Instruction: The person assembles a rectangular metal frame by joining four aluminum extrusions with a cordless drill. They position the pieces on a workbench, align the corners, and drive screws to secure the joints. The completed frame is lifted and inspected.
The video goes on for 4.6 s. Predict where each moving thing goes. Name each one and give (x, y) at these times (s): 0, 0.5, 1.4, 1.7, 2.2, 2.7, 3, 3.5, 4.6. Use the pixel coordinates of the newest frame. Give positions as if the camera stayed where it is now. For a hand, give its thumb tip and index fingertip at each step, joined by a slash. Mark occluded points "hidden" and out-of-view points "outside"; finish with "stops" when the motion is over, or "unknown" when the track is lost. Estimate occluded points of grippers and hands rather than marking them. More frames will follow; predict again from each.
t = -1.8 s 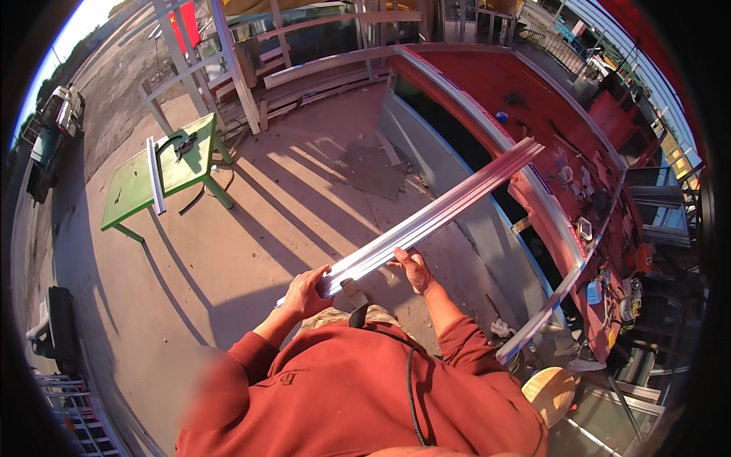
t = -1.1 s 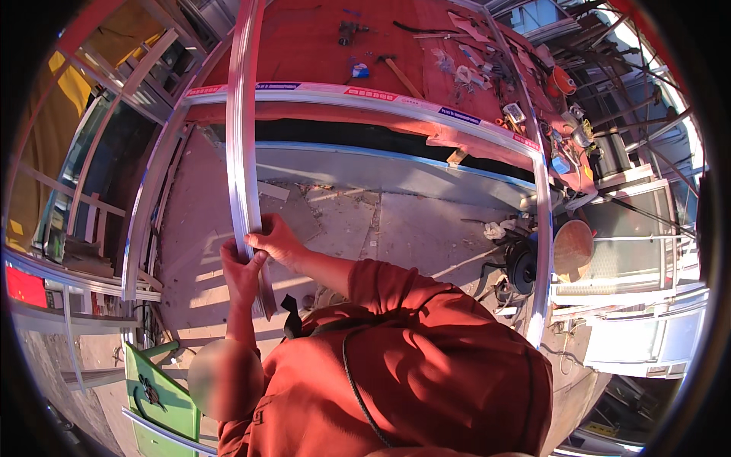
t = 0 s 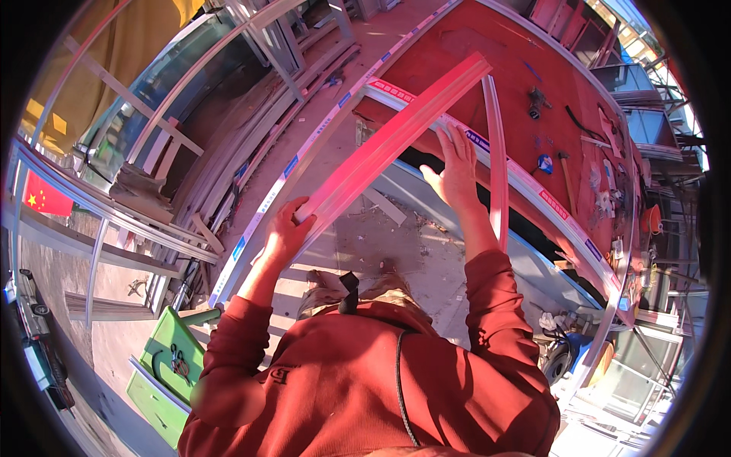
short aluminum strip: (383, 146) (275, 62) (315, 190) (315, 190) (314, 187) (317, 177) (317, 170) (320, 166) (304, 191)
left hand: (313, 220)/(305, 200) (124, 211)/(78, 161) (273, 180)/(270, 184) (286, 184)/(284, 202) (284, 184)/(284, 201) (284, 181)/(289, 202) (287, 176)/(291, 197) (296, 191)/(291, 192) (271, 230)/(263, 230)
right hand: (426, 166)/(442, 128) (301, 82)/(317, 43) (337, 138)/(330, 148) (334, 143)/(328, 150) (333, 139)/(327, 147) (341, 134)/(330, 144) (342, 131)/(328, 143) (355, 119)/(334, 124) (364, 115)/(342, 123)

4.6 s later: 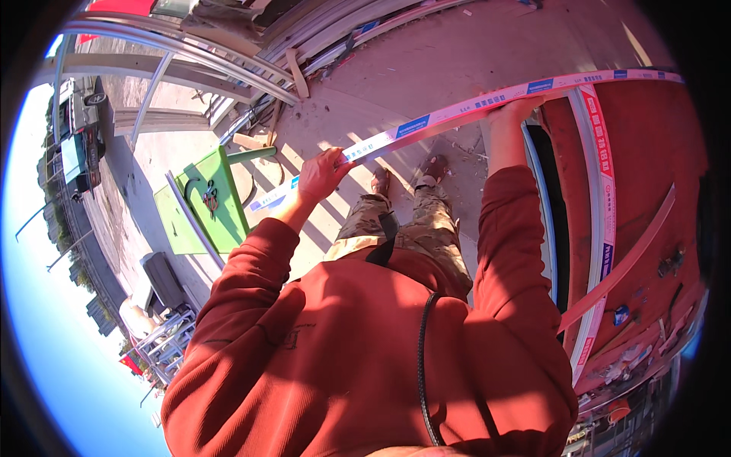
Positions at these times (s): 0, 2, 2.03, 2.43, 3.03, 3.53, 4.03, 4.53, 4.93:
short aluminum strip: (417, 136) (469, 112) (477, 110) (470, 104) hidden hidden hidden hidden hidden
short aluminum strip: (628, 263) (628, 263) (628, 263) (625, 267) (567, 313) (512, 390) (490, 417) (499, 415) (504, 417)
left hand: (353, 165)/(343, 158) (520, 103)/(510, 92) (518, 101)/(507, 90) (512, 92)/(503, 79) (610, 306)/(610, 279) (540, 399)/(542, 390) (523, 421)/(525, 411) (534, 411)/(530, 407) (533, 414)/(528, 411)
right hand: (544, 101)/(513, 84) (540, 103)/(534, 104) (549, 109)/(543, 110) (557, 314)/(560, 329) (459, 344)/(465, 353) (427, 379)/(428, 380) (446, 410)/(440, 401) (456, 415)/(455, 408) (453, 418)/(453, 412)

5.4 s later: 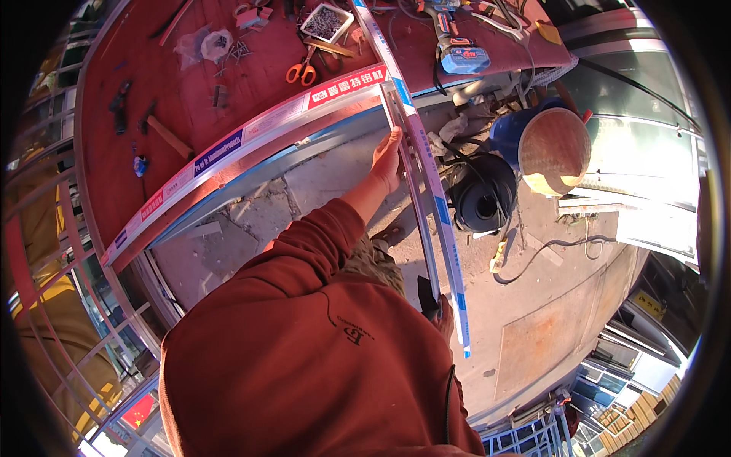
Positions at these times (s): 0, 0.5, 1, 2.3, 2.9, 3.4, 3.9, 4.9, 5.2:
short aluminum strip: (416, 203) (424, 202) (423, 203) (428, 211) (440, 266) hidden hidden hidden hidden
left hand: (397, 128)/(410, 134) (400, 125)/(410, 128) (404, 124)/(412, 128) (390, 122)/(420, 140) (417, 194)/(441, 217) (460, 246)/(462, 234) (435, 271)/(442, 262) (467, 279)/(478, 267) outside
right hand: (431, 307)/(442, 296) (444, 312)/(449, 315) (449, 310)/(453, 313) (452, 305)/(462, 303) (454, 337)/(463, 335) (445, 346)/(439, 334) (461, 335)/(460, 319) (458, 300)/(444, 286) (433, 253)/(419, 257)

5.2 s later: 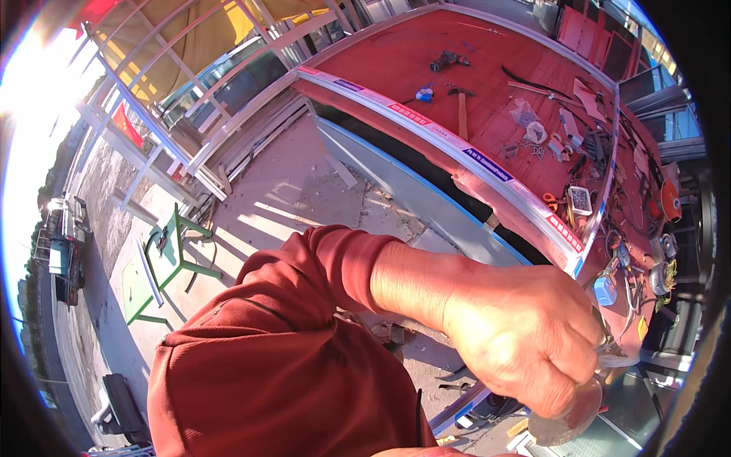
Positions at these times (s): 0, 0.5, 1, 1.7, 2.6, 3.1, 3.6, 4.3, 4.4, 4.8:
long aluminum rail with blue labels: hidden hidden (189, 159) (189, 159) (174, 143) (161, 140) (172, 130) (229, 199) (232, 204) (243, 232)
left hand: (552, 386)/(539, 385) (105, 275)/(106, 275) (154, 250)/(155, 241) (177, 280)/(181, 284) (157, 146)/(153, 151) (151, 130)/(150, 133) (144, 127)/(151, 122) (136, 153)/(150, 150) (139, 154)/(152, 151) (165, 117)/(176, 112)
right hand: (450, 376)/(435, 369) (393, 323)/(394, 328) (305, 262)/(308, 266) (248, 201)/(251, 205) (239, 216)/(240, 220) (203, 243)/(206, 247) (197, 240)/(199, 243) (160, 241)/(173, 226) (164, 251)/(176, 237) (193, 318)/(203, 310)

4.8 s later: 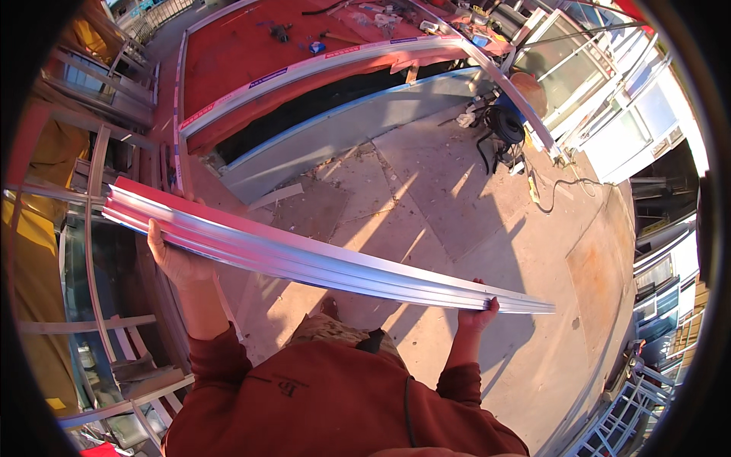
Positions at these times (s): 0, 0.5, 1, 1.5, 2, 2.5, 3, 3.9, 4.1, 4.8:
long aluminum rail with blue labels: (348, 272) (388, 280) (391, 294) (378, 290) (379, 288) (381, 300) (384, 301) (378, 291) (375, 290) (416, 271)
left hand: (153, 226)/(167, 195) (192, 292)/(210, 276) (244, 352)/(258, 334) (231, 353)/(240, 334) (223, 339)/(234, 332) (222, 339)/(233, 334) (223, 339)/(233, 333) (221, 340)/(229, 332) (217, 335)/(226, 328) (214, 326)/(204, 342)
right hand: (496, 297)/(485, 282) (524, 242)/(510, 233) (515, 222)/(502, 223) (494, 212)/(482, 219) (483, 215)/(476, 223) (488, 224)/(479, 228) (502, 217)/(494, 221) (491, 210)/(484, 213) (483, 216)/(476, 218) (453, 222)/(449, 227)

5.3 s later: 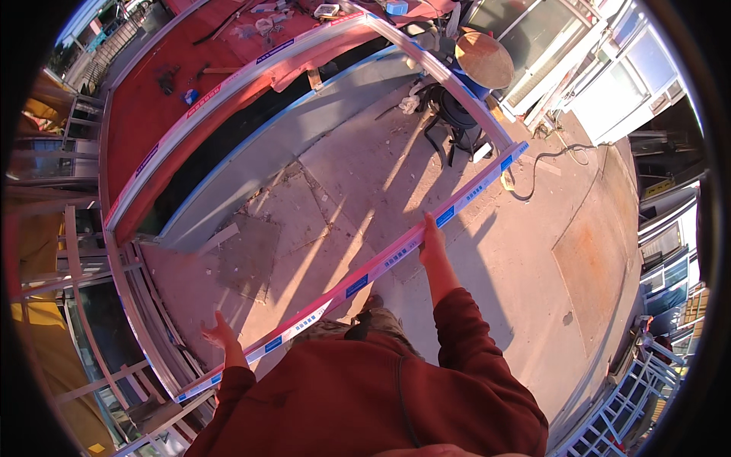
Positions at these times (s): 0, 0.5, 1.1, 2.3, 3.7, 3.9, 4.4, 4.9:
large aluminum frame with crossbar: (234, 83) (234, 83) (234, 83) (345, 41) (252, 68) (246, 70) (233, 69) (231, 63)
long aluminum rail with blue labels: (368, 274) (412, 260) (441, 237) (453, 211) (417, 243) (415, 245) (391, 244) (381, 234)
left hand: (215, 312)/(199, 320) (364, 169)/(350, 168) (481, 133)/(467, 145) (484, 121)/(481, 128) (325, 303)/(324, 313) (328, 297)/(325, 301) (318, 290)/(316, 294) (305, 278)/(304, 283)
right hand: (425, 213)/(421, 221) (491, 170)/(483, 175) (502, 169)/(496, 173) (489, 173)/(483, 177) (508, 157)/(493, 160) (507, 158)/(493, 161) (498, 147)/(484, 148) (490, 142)/(477, 145)

